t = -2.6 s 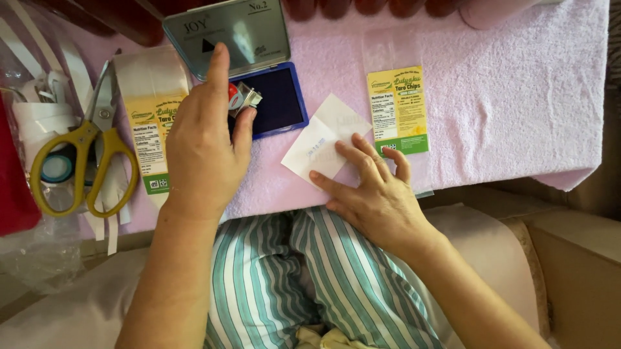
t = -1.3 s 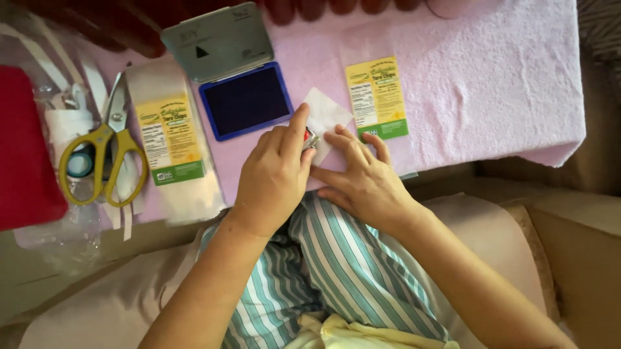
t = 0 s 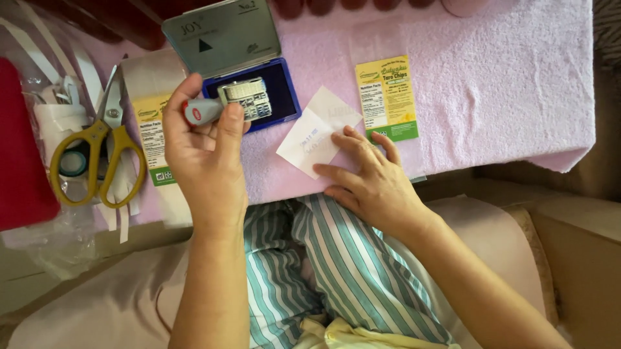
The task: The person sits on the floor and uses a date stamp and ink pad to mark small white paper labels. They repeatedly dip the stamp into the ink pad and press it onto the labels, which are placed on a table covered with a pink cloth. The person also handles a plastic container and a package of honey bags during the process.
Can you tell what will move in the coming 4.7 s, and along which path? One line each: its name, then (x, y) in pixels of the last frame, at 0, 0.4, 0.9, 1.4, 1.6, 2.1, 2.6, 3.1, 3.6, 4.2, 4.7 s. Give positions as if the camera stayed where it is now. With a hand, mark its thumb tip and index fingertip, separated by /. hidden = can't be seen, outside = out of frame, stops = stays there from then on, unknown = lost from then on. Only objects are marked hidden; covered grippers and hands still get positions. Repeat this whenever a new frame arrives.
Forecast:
date stamp with gray and red handle: (231, 104) (257, 110) (280, 112) (306, 114) (308, 113) (309, 113) (314, 115) (322, 120) (328, 121) (326, 121) (330, 126)
left hand: (234, 107)/(200, 83) (245, 113)/(241, 85) (273, 128)/(260, 85) (306, 127)/(290, 94) (312, 125)/(299, 97) (313, 123)/(303, 97) (320, 129)/(305, 97) (323, 139)/(310, 103) (327, 147)/(312, 107) (322, 141)/(310, 103) (329, 147)/(317, 106)
right hand: (326, 188)/(320, 170) (321, 164)/(327, 160) (292, 155)/(310, 100) (316, 126)/(313, 106) (319, 125)/(314, 103) (320, 125)/(317, 98) (328, 124)/(315, 106) (335, 127)/(321, 115) (350, 128)/(327, 126) (341, 129)/(329, 118) (357, 133)/(333, 119)

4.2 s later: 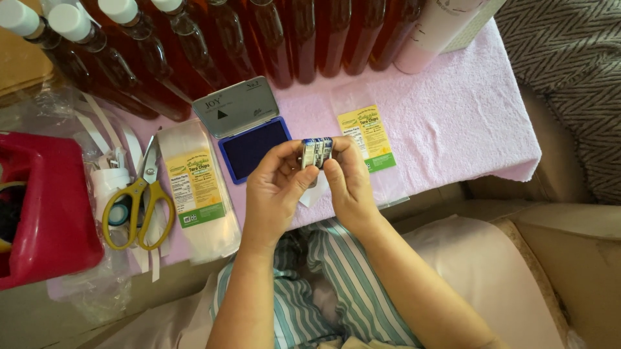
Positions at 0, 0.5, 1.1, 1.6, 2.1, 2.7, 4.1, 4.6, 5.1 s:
date stamp with gray and red handle: (316, 155) (320, 158) (243, 142) (250, 145) (248, 146) (319, 143) (286, 180) (15, 215) outside
small white paper slip: (312, 194) (312, 194) (312, 194) (312, 194) (312, 194) (312, 194) (316, 176) (30, 142) outside
left hand: (316, 170)/(304, 144) (321, 174)/(309, 145) (252, 151)/(230, 134) (258, 148)/(251, 130) (254, 149)/(246, 128) (323, 149)/(318, 127) (292, 191)/(289, 176) (36, 191)/(17, 183) outside
right hand: (328, 159)/(319, 153) (339, 160)/(322, 154) (329, 159)/(324, 134) (323, 191)/(320, 187) (325, 195)/(318, 187) (325, 195)/(318, 185) (333, 199)/(331, 180) (380, 169)/(382, 148) (394, 170)/(397, 151)

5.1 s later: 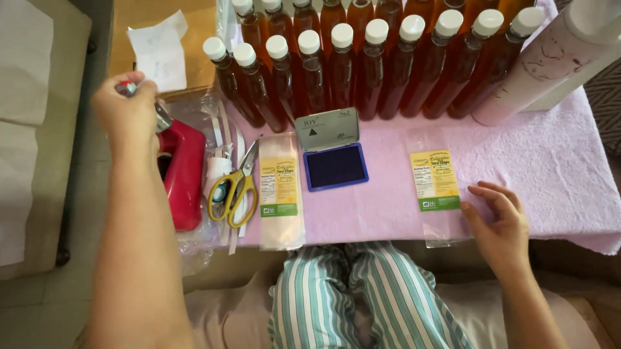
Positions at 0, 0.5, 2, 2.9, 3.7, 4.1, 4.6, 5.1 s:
date stamp with gray and red handle: (147, 105) (262, 160) (345, 158) (353, 153) (406, 157) (409, 167) (407, 165) (343, 159)
clear bag with yellow-green label: (435, 180) (428, 176) (410, 167) stops
left hand: (148, 83)/(141, 74) (249, 140)/(252, 142) (346, 161)/(351, 145) (357, 158)/(357, 136) (408, 168)/(421, 140) (407, 173)/(420, 149) (407, 169)/(410, 147) (340, 160)/(315, 142)
right hand: (466, 207)/(471, 190) (430, 215)/(445, 190) (414, 205)/(425, 182) (414, 205)/(423, 183) (414, 204)/(421, 183) (414, 204)/(421, 184) (412, 206)/(430, 176) (411, 210)/(439, 169)

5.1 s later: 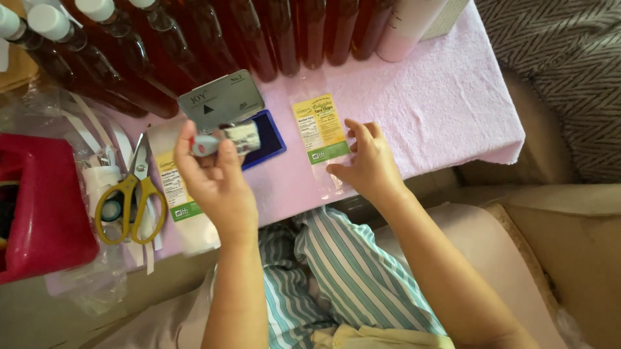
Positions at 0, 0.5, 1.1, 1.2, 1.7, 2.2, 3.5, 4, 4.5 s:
date stamp with gray and red handle: (229, 141) (235, 140) (228, 138) (226, 139) (204, 142) (196, 144) (212, 116) (228, 122) (232, 120)
clear bag with yellow-green label: (321, 129) (334, 129) (358, 126) (361, 126) (419, 117) (430, 108) stops
clear bag with yellow-green label: (176, 186) (176, 186) (176, 186) (176, 186) (176, 186) (176, 186) (340, 132) (340, 128) (342, 124)
left hand: (225, 143)/(189, 128) (232, 143)/(197, 127) (222, 140)/(188, 125) (221, 141)/(187, 125) (197, 145)/(160, 134) (193, 149)/(148, 139) (216, 119)/(201, 92) (232, 127)/(227, 105) (234, 127)/(230, 107)
right hand: (331, 173)/(350, 124) (352, 162)/(352, 139) (371, 160)/(373, 142) (372, 159)/(375, 141) (442, 145)/(443, 129) (252, 193)/(244, 176) (365, 150)/(364, 137) (350, 156)/(353, 131) (343, 160)/(349, 132)

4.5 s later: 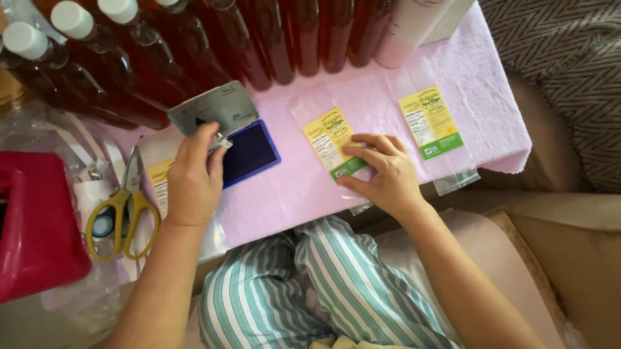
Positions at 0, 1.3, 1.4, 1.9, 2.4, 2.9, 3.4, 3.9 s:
date stamp with gray and red handle: (220, 142) (342, 154) (345, 159) (237, 141) (200, 176) (196, 172) (191, 175) (153, 188)
clear bag with yellow-green label: (335, 144) (335, 137) (335, 138) (339, 144) (334, 145) (341, 144) (433, 122) (433, 122)
left hand: (223, 148)/(218, 128) (342, 159)/(344, 135) (347, 162)/(349, 141) (233, 144)/(196, 126) (191, 183)/(158, 178) (190, 177)/(155, 172) (184, 178)/(153, 171) (140, 194)/(110, 191)
right hand: (337, 179)/(343, 151) (340, 176)/(347, 150) (340, 176)/(349, 152) (342, 182)/(354, 142) (340, 183)/(357, 132) (360, 172)/(366, 140) (453, 147)/(469, 123) (215, 227)/(204, 201)

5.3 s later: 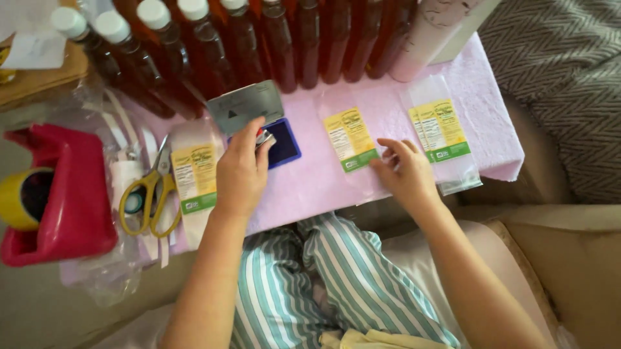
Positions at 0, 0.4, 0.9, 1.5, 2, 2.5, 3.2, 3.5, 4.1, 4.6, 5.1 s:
date stamp with gray and red handle: (263, 138) (272, 140) (275, 135) (349, 129) (352, 137) (328, 124) (239, 155) (237, 156) (127, 184) (135, 201) (219, 157)
clear bag with yellow-green label: (351, 140) (357, 135) (364, 133) (372, 132) (370, 129) (366, 133) (357, 134) (441, 126) (436, 131) stops
clear bag with yellow-green label: (196, 178) (196, 178) (196, 178) (196, 178) (196, 178) (196, 178) (196, 178) (196, 178) (196, 178) (204, 174) (323, 134)
left hand: (270, 142)/(262, 121) (275, 144)/(271, 125) (282, 138)/(277, 116) (355, 139)/(355, 110) (355, 143)/(360, 119) (333, 132)/(323, 113) (236, 159)/(204, 145) (237, 159)/(201, 146) (122, 189)/(69, 194) (134, 205)/(75, 209) (221, 160)/(194, 138)
right hand: (375, 163)/(380, 144) (355, 180)/(369, 144) (356, 177)/(365, 153) (357, 175)/(367, 153) (357, 173)/(366, 152) (356, 178)/(374, 144) (368, 175)/(378, 147) (459, 157)/(468, 138) (254, 209)/(251, 183) (220, 216)/(227, 177) (352, 170)/(353, 152)

